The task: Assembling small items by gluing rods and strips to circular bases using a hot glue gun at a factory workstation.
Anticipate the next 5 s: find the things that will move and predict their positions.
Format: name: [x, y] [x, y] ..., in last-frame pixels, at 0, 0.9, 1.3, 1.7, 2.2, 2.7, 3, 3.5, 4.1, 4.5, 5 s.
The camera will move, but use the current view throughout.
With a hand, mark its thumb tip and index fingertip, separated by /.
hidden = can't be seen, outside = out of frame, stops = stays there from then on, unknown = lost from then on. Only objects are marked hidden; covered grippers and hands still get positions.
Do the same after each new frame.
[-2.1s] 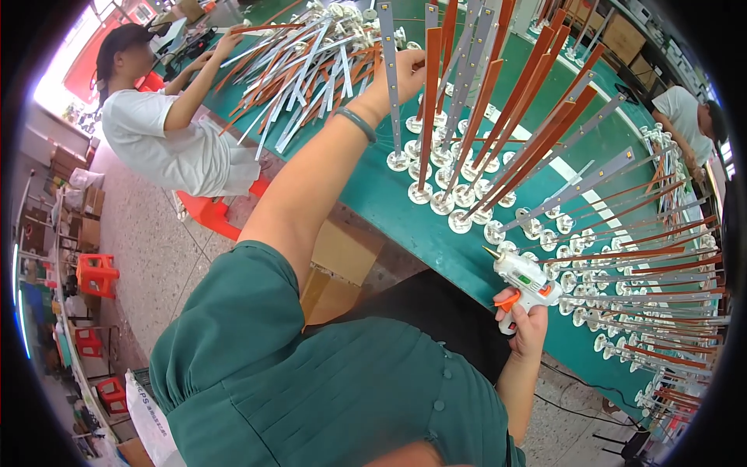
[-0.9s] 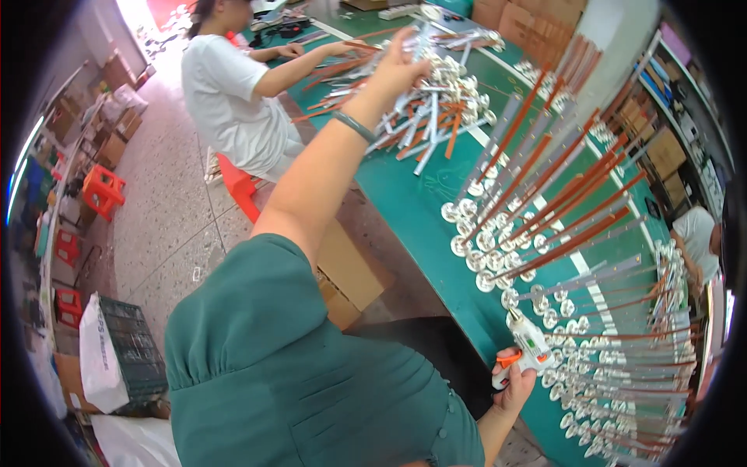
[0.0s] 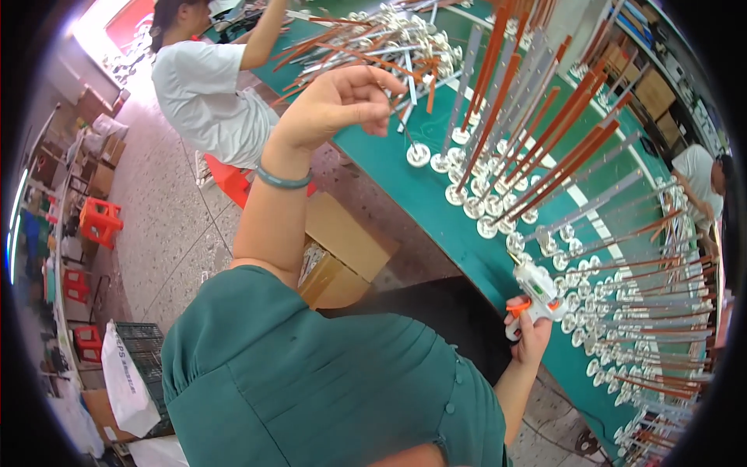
white hot glue gun: [538, 290] [495, 284] [500, 271] [495, 270] [495, 269] [508, 285] [504, 280] [495, 274] stops
LED strip on round white base: [394, 110] [508, 202] [521, 208] [509, 184] [509, 182] [466, 161] [524, 195] [509, 190] [512, 183] [511, 180] [508, 175]
left hand: [384, 95]/[401, 91] [470, 235]/[467, 227] [468, 234]/[469, 227] [467, 231]/[467, 226] [467, 232]/[466, 226] [463, 226]/[469, 224] [466, 228]/[480, 226] [459, 231]/[471, 230] stops
right hand: [522, 310]/[527, 289] [488, 300]/[494, 284] [492, 286]/[493, 278] [488, 285]/[491, 279] [487, 284]/[490, 278] [497, 300]/[498, 285] [493, 297]/[496, 284] [487, 291]/[494, 278] [488, 289]/[492, 285] [483, 293]/[494, 281] [481, 294]/[496, 280]

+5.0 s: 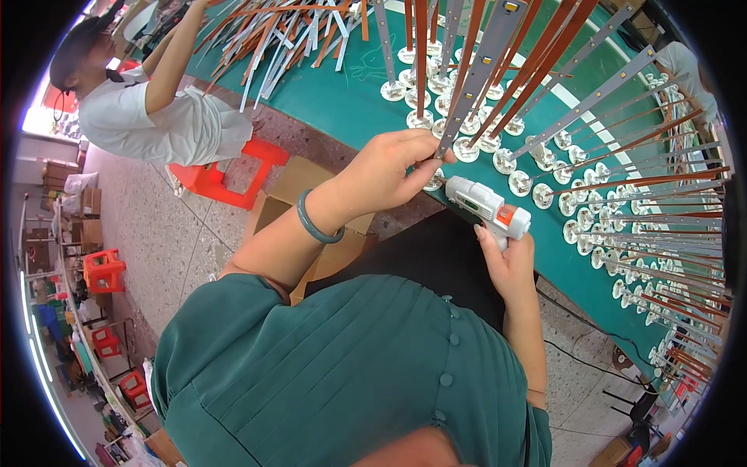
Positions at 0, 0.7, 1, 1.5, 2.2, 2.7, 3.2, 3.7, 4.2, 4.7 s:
white hot glue gun: [489, 207] [505, 214] [525, 215] [531, 215] [577, 268] [562, 256] [564, 254] [571, 261] [522, 262] [513, 225]
LED strip on round white base: [471, 84] [465, 79] [344, 56] [298, 71] [536, 150] [561, 128] [556, 124] stops
right hand: [478, 230]/[492, 211] [493, 238]/[497, 218] [514, 242]/[510, 217] [521, 241]/[518, 214] [583, 288]/[560, 255] [563, 279]/[545, 243] [561, 277]/[549, 242] [568, 286]/[559, 246] [517, 287]/[546, 259] [540, 314]/[557, 291]

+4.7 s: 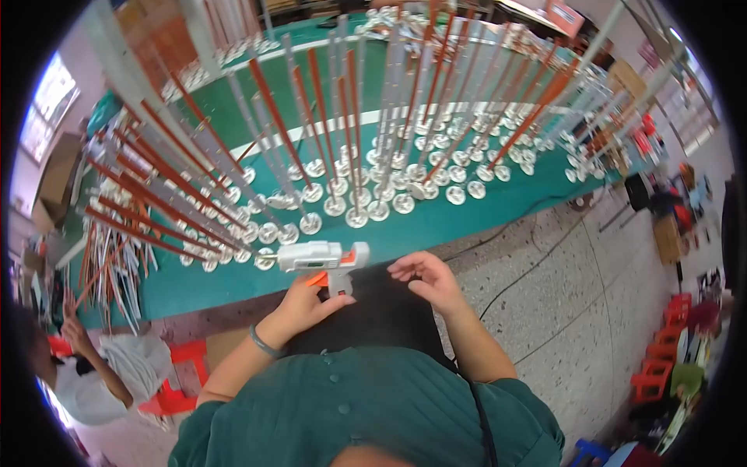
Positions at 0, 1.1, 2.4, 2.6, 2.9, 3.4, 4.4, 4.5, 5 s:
white hot glue gun: [323, 258] [493, 215] [502, 206] stops
open cardboard box: [228, 350] [228, 350] [228, 350] [228, 350] [228, 350] [228, 350] [246, 419] [248, 420] [266, 423]
left hand: [348, 301]/[346, 282] [308, 309]/[312, 293] [292, 319]/[292, 311] [290, 326]/[301, 327] [304, 323]/[305, 321] [292, 348]/[288, 346] [312, 381]/[305, 377] [311, 388]/[308, 386] [317, 396]/[315, 392]
right hand: [403, 288]/[396, 260] [512, 222]/[515, 219] [426, 285]/[427, 266] [482, 280]/[484, 274] [462, 279]/[461, 271] [416, 272]/[413, 248] unknown

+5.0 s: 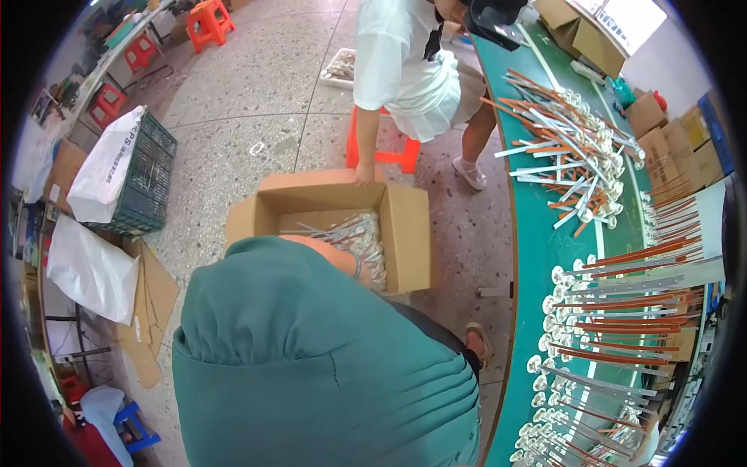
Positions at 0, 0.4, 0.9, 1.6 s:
open cardboard box: [333, 231] [362, 229] [358, 228] [420, 268]
left hand: [347, 298]/[350, 294] [361, 104]/[352, 91] [386, 263]/[391, 250] [589, 192]/[587, 174]

